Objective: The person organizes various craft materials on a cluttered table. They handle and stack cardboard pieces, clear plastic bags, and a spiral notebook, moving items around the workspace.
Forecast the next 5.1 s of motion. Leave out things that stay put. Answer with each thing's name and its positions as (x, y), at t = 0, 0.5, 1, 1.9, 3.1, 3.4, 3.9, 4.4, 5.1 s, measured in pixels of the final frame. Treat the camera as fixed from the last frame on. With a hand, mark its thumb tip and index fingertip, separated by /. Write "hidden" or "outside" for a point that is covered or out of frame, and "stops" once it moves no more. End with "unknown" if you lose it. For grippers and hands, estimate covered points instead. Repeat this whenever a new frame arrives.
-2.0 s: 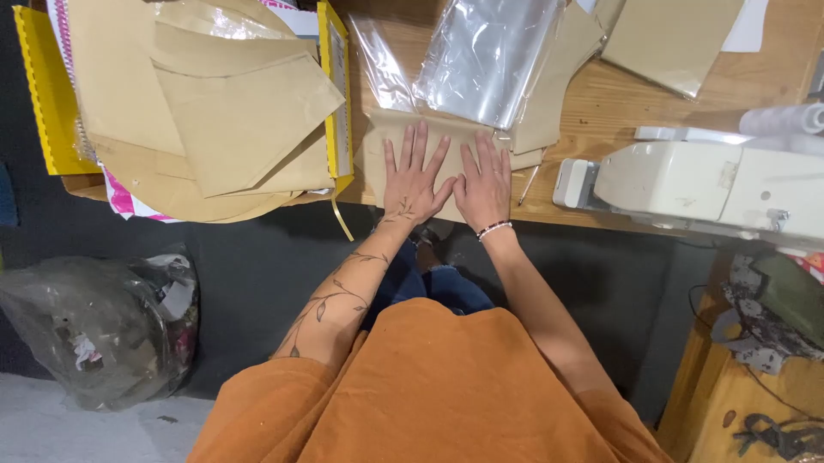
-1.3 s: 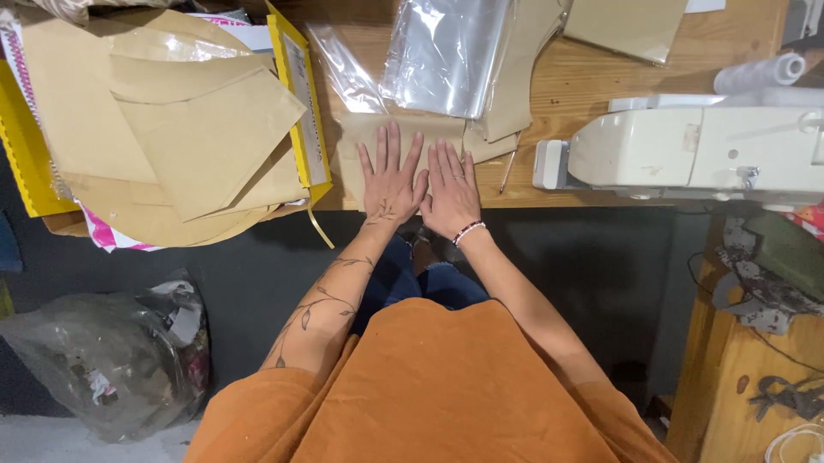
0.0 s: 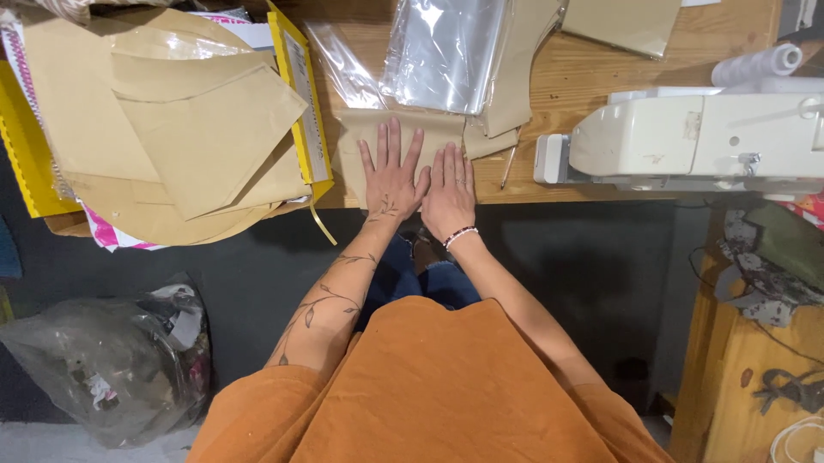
large tan paper pattern piece: (206, 131) (206, 131) (206, 131) (206, 131) (185, 126) (101, 138) (92, 113) (160, 76) (304, 181)
left hand: (429, 166)/(422, 129) (416, 166)/(412, 128) (406, 157)/(402, 119) (395, 150)/(358, 108) (214, 200)/(138, 168) (68, 202)/(64, 191) (34, 160)/(42, 147) (27, 154)/(65, 132) (184, 113)/(195, 91)
right hand: (428, 194)/(439, 152) (423, 154)/(423, 124) (418, 158)/(403, 118) (437, 157)/(443, 116) (387, 147)/(385, 115) (365, 142)/(355, 123) (285, 117)/(287, 33) (251, 48)/(252, 19) (327, 81)/(299, 67)

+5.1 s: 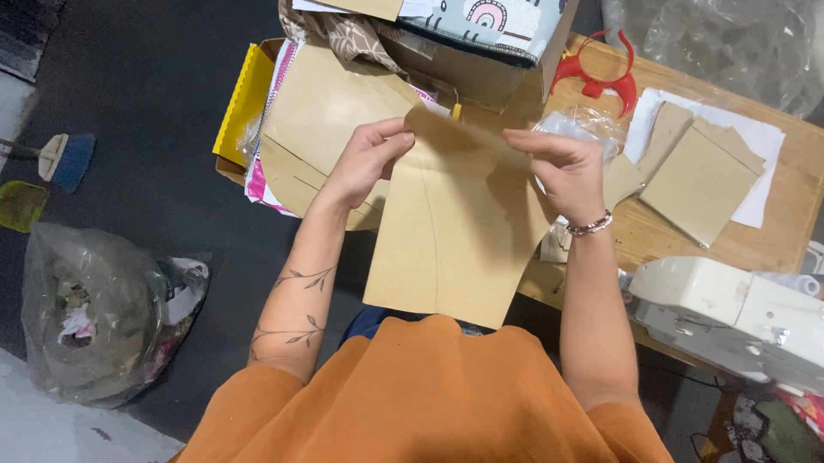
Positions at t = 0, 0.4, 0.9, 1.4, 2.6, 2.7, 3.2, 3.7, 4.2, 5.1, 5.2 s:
large tan paper pattern piece: (457, 212) (465, 211) (476, 218) (475, 208) (467, 217) (469, 224) (489, 223) (480, 221) (490, 241) (489, 244) (485, 228)
left hand: (408, 136)/(419, 127) (430, 139)/(431, 127) (464, 160)/(467, 146) (488, 179)/(486, 125) (414, 138)/(452, 136) (413, 138)/(449, 138) (437, 137)/(458, 148) (484, 178)/(500, 135) (516, 173)/(525, 165) (520, 167)/(532, 169) (513, 143)/(521, 147)
right hand: (520, 158)/(513, 143) (512, 167)/(499, 173) (533, 221)/(504, 150) (498, 215)/(491, 159) (529, 186)/(524, 167) (528, 185)/(524, 167) (544, 183)/(535, 177) (516, 210)/(537, 156) (505, 217)/(508, 187) (518, 188)/(520, 193) (524, 196)/(528, 208)

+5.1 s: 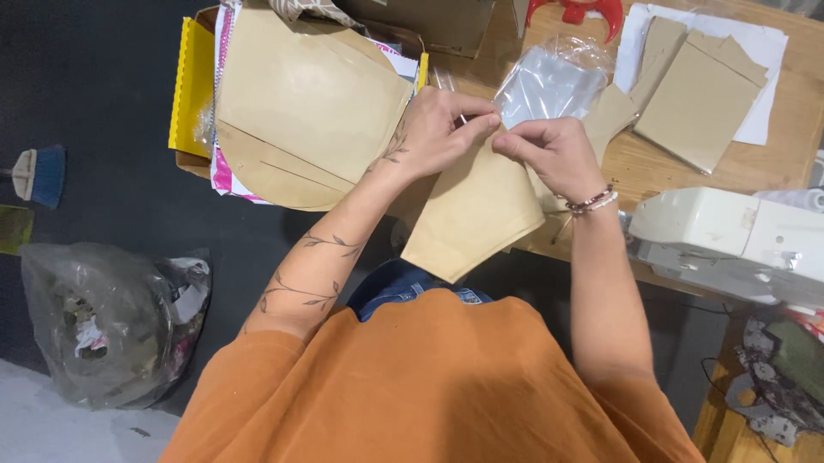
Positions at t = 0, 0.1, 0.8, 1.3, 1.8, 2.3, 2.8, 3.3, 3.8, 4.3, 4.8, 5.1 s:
large tan paper pattern piece: (474, 206) (467, 189) (487, 158) (482, 171) (495, 202) (488, 184) (517, 201) (514, 205) (508, 210) (505, 216) (500, 227) (494, 219)
left hand: (492, 118)/(506, 119) (480, 92)/(490, 95) (447, 137)/(448, 132) (442, 174)/(444, 154) (440, 181)/(466, 158) (432, 173)/(430, 147) (506, 177)/(512, 145) (499, 166)/(513, 147) (496, 170)/(508, 156) (498, 168)/(503, 159) (481, 176)/(478, 173) (459, 176)/(458, 175)
right hand: (495, 142)/(497, 147) (503, 150)/(509, 161) (581, 128)/(587, 98) (513, 178)/(521, 157) (530, 196)/(533, 192) (559, 206)/(536, 194) (524, 168)/(544, 143) (543, 158)/(546, 149) (537, 152)/(544, 145) (541, 152)/(547, 145) (512, 181)/(522, 169) (460, 198)/(483, 168)

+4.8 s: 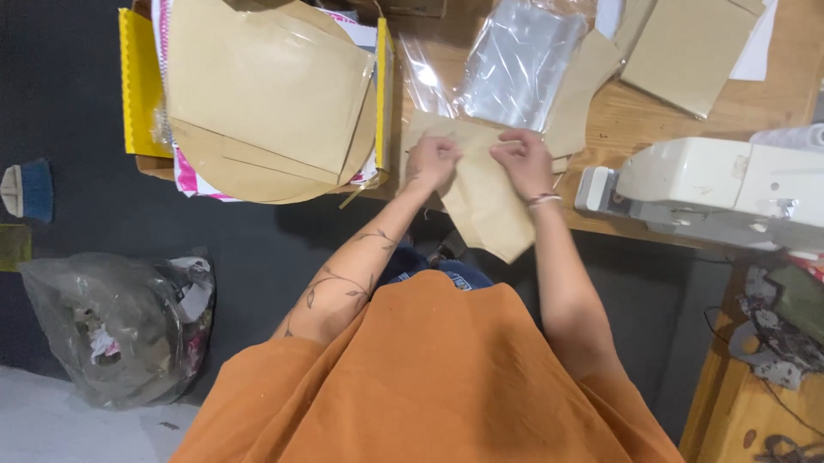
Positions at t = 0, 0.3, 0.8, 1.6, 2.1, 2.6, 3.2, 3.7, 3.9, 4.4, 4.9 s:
large tan paper pattern piece: (484, 199) (478, 191) (476, 182) (483, 189) (480, 194) (462, 161) (485, 145) (453, 197) (464, 174) (472, 179) (470, 133)
folded tan paper pattern pieces: (435, 135) (435, 135) (435, 135) (435, 135) (435, 135) (435, 135) (435, 135) (435, 135) (435, 135) (476, 171) (479, 128)
left hand: (459, 148)/(456, 144) (438, 149)/(438, 149) (468, 164)/(481, 137) (490, 193)/(479, 140) (489, 191)/(472, 133) (455, 195)/(450, 157) (449, 200)/(432, 190) (432, 190)/(435, 176) (443, 168)/(443, 159) (452, 137)/(450, 135) (464, 140)/(453, 141)
right hand: (491, 150)/(502, 136) (440, 173)/(460, 138) (439, 181)/(456, 146) (467, 233)/(501, 193) (494, 220)/(515, 197) (498, 154)/(498, 141) (528, 168)/(536, 156) (513, 201)/(520, 194) (504, 183)/(516, 178) (500, 187)/(506, 177) (498, 188)/(504, 177)

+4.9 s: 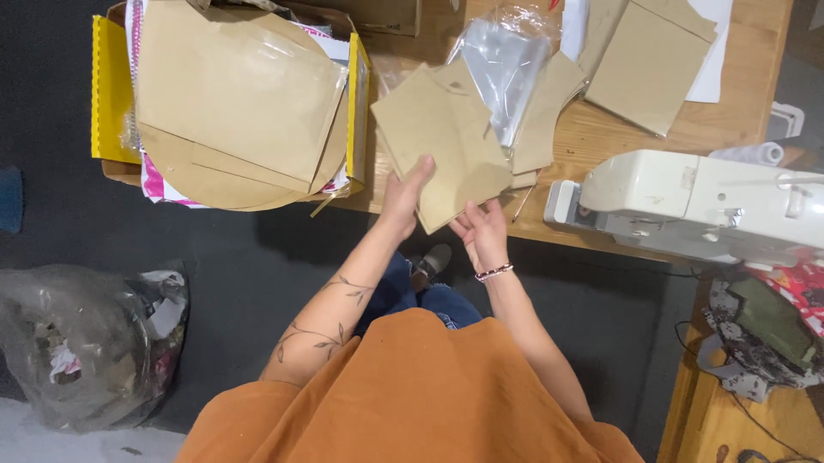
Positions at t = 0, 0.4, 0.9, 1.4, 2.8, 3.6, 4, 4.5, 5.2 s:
large tan paper pattern piece: (440, 144) (454, 182) (456, 240) (549, 169) (559, 184) (572, 190) (575, 205) (655, 154) (591, 99)
folded tan paper pattern pieces: (448, 139) (462, 182) (458, 253) (539, 179) (554, 191) (567, 194) (570, 211) (627, 170) (576, 121)
single clear plastic bag: (390, 80) (390, 80) (390, 80) (412, 129) (478, 145) (437, 161) (432, 159) (455, 148) (426, 142)
left hand: (433, 150)/(424, 152) (433, 187)/(430, 175) (456, 194)/(457, 190) (443, 166)/(427, 164) (451, 114)/(451, 115) (511, 136)/(498, 126) (504, 171)/(504, 158) (511, 118)/(498, 102) (464, 115)/(451, 99)
right hand: (468, 199)/(475, 189) (489, 203)/(568, 147) (491, 249)/(494, 233) (562, 215)/(573, 212) (569, 230)/(580, 227) (586, 235)/(589, 234) (588, 258)/(585, 273) (641, 222)/(715, 226) (610, 158)/(657, 130)

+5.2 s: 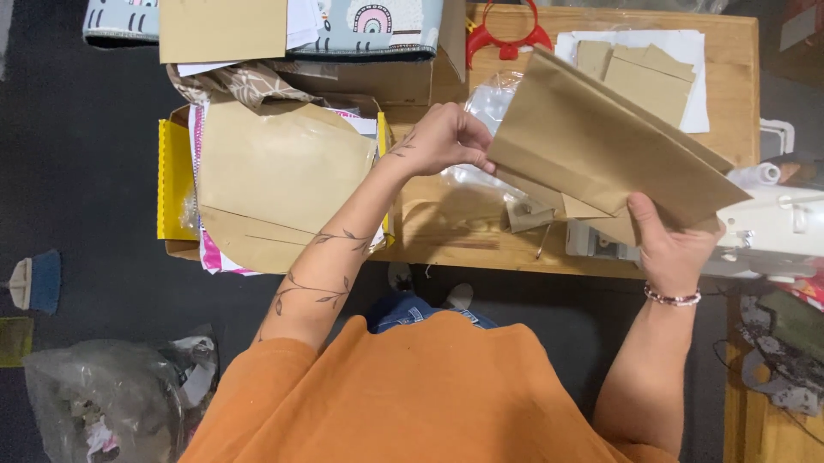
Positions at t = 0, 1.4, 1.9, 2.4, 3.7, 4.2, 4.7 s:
large tan paper pattern piece: (605, 148) (598, 159) (582, 182) (581, 200) (538, 199) (551, 229) (664, 330)
folded tan paper pattern pieces: (595, 167) (587, 180) (572, 201) (574, 216) (536, 208) (549, 235) (662, 332)
single clear plastic bag: (470, 199) (485, 215) (482, 222) (469, 219) (507, 231) (541, 251) (655, 334)
left hand: (496, 173)/(483, 160) (485, 170)/(490, 126) (481, 171)/(482, 138) (487, 176)/(490, 158) (521, 215)/(540, 127) (546, 225)/(554, 204) (700, 334)/(719, 324)
right hand: (631, 195)/(668, 168) (628, 199)/(662, 167) (617, 206)/(633, 177) (630, 210)/(635, 205) (583, 201)/(571, 177) (583, 237)/(583, 209) (689, 334)/(694, 331)

